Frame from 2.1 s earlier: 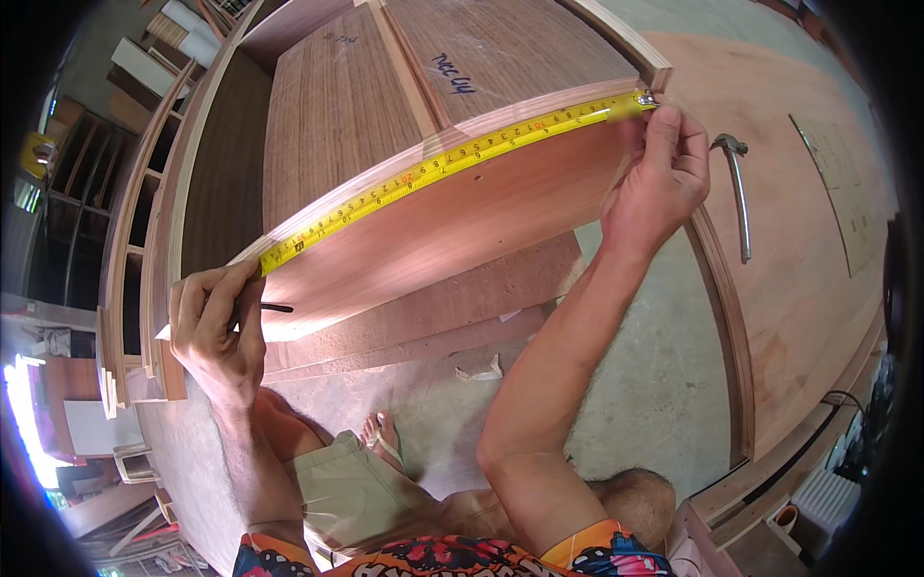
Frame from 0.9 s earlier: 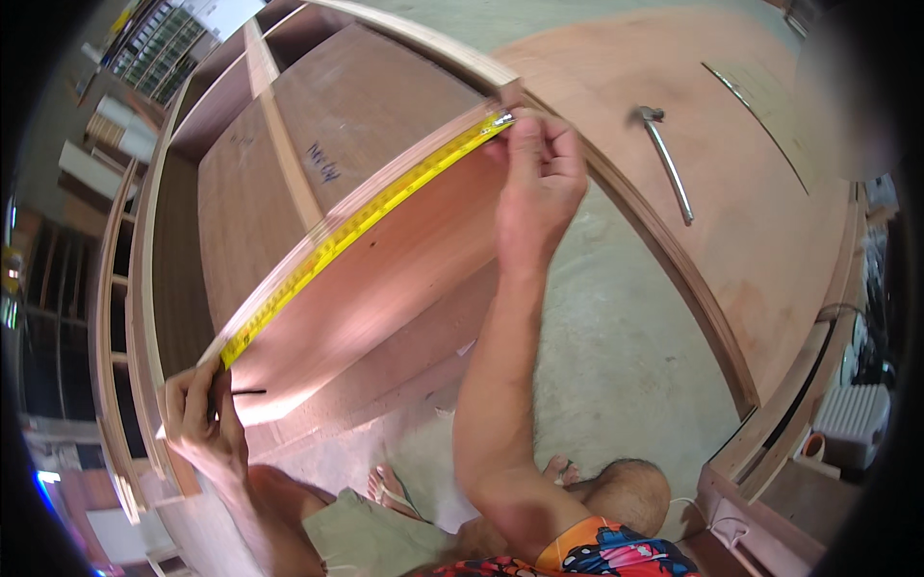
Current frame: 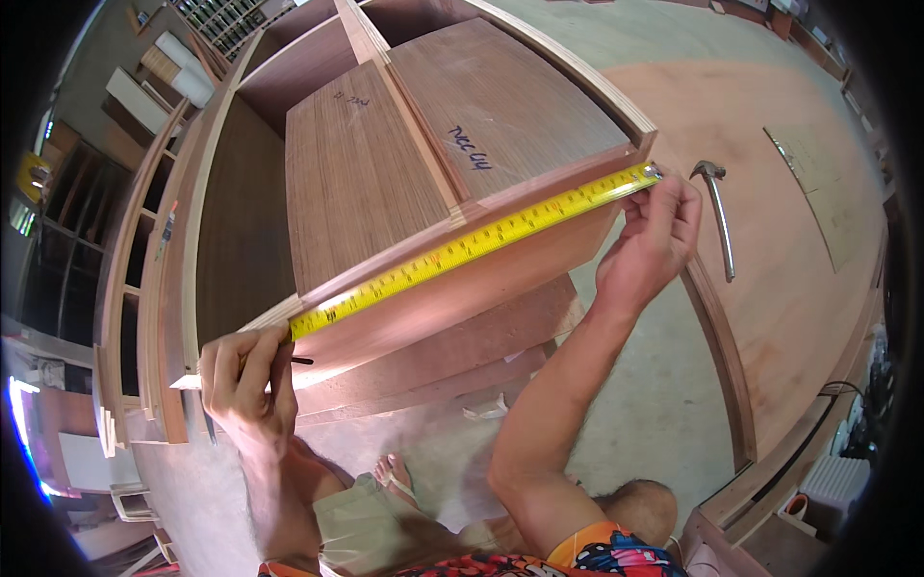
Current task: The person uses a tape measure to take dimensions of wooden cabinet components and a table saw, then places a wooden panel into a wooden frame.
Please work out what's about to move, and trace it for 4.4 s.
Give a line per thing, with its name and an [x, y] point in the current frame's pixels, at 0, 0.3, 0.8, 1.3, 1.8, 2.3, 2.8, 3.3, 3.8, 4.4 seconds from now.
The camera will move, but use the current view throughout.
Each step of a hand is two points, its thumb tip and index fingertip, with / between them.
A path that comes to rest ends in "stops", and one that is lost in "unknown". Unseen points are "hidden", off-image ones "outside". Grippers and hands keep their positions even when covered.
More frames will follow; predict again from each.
yellow tape measure: [455, 254] [510, 353] hidden hidden hidden hidden hidden hidden hidden hidden
left hand: [281, 346]/[278, 329] [341, 453]/[336, 429] outside/[279, 570] unknown
right hand: [676, 180]/[659, 174] [722, 231]/[734, 213] unknown

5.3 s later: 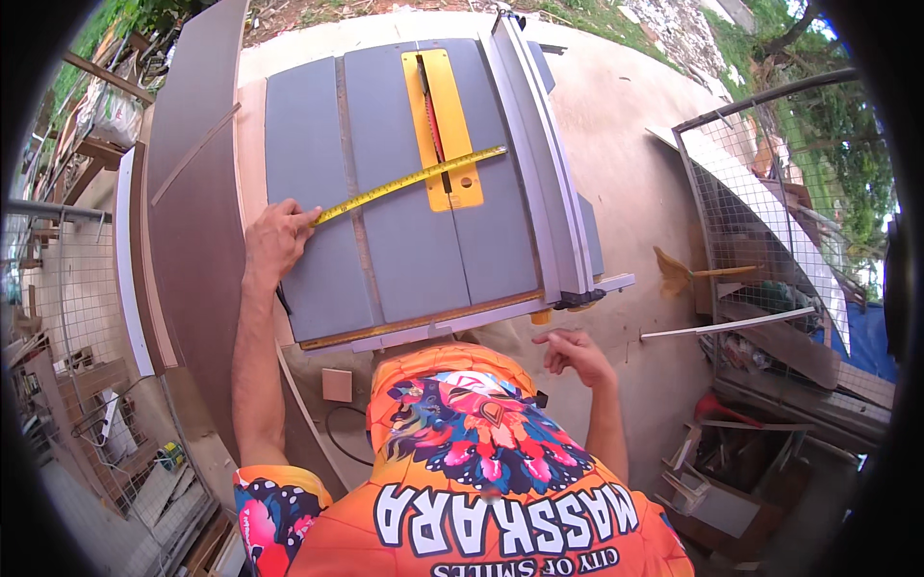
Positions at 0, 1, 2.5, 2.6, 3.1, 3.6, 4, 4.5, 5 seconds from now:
yellow tape measure: [397, 185] [409, 184] [412, 185] [412, 186] [418, 187] [417, 183] stops
aluminium table saw rip fence: [546, 151] [544, 165] [544, 163] [543, 163] [545, 165] [547, 165] [549, 166] [548, 166] [513, 118]
left hand: [308, 229]/[319, 212] [310, 207]/[322, 190] [318, 208]/[331, 192] [320, 206]/[331, 193] [315, 211]/[337, 196] [316, 207]/[339, 192] [316, 205]/[339, 191] stops
right hand: [552, 338]/[538, 340] [535, 348]/[535, 355] [527, 342]/[530, 337] [528, 341]/[529, 340] [528, 336]/[531, 339] [529, 337]/[532, 341] [529, 340]/[532, 339] [530, 334]/[531, 338] [471, 130]/[474, 127]

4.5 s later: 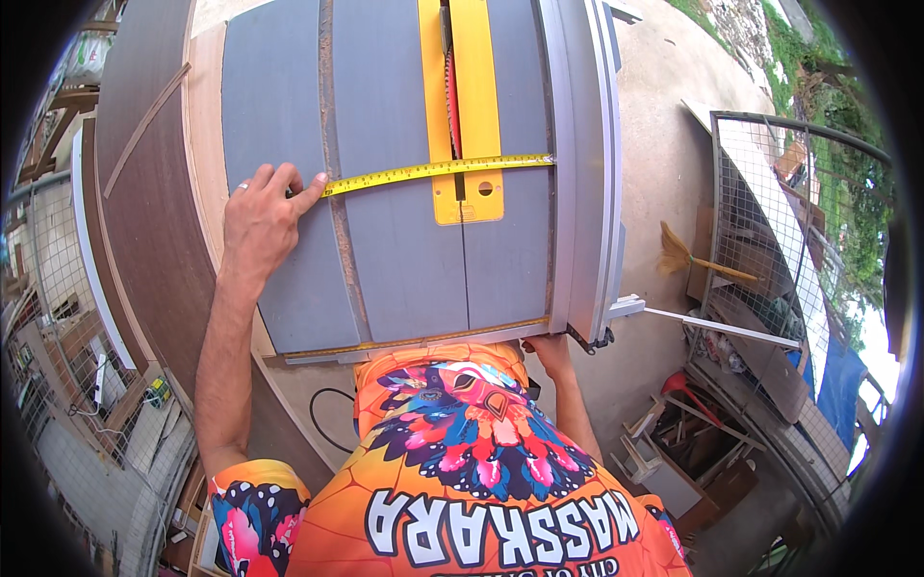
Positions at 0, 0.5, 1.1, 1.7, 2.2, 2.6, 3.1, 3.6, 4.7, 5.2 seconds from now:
right hand: [524, 331]/[524, 332] [511, 129]/[514, 120] [443, 77]/[458, 73] [443, 79]/[459, 76] [445, 82]/[459, 79] [441, 81]/[457, 77] [510, 322]/[519, 326] [524, 344]/[537, 330] [520, 336]/[524, 329] [563, 265]/[564, 259]

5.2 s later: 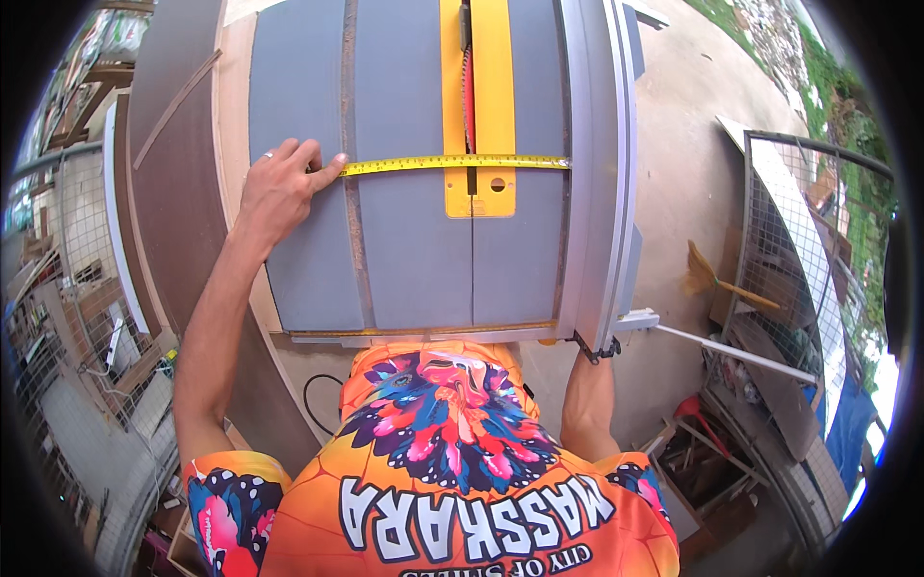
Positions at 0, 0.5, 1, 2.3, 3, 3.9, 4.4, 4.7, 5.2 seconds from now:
left hand: [306, 173]/[341, 158] [300, 176]/[337, 164] [307, 174]/[341, 163] [322, 178]/[346, 165] [328, 182]/[347, 166] stops
right hand: [583, 272]/[585, 266] [576, 268]/[578, 264] [535, 346]/[536, 329] [527, 347]/[529, 337] stops

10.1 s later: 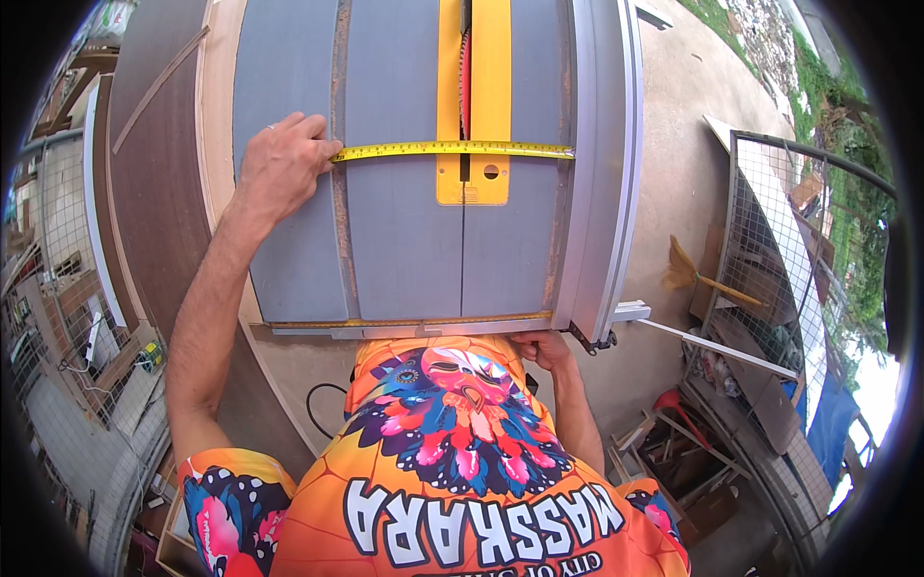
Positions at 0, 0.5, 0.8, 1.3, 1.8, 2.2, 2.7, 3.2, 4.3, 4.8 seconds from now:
right hand: [515, 336]/[514, 331] [515, 338]/[514, 332] [515, 338]/[515, 333] [515, 339]/[514, 333] [517, 334]/[518, 332] [538, 283]/[542, 270] [457, 60]/[485, 74] [448, 66]/[475, 74] [452, 75]/[476, 90] [453, 72]/[474, 83]

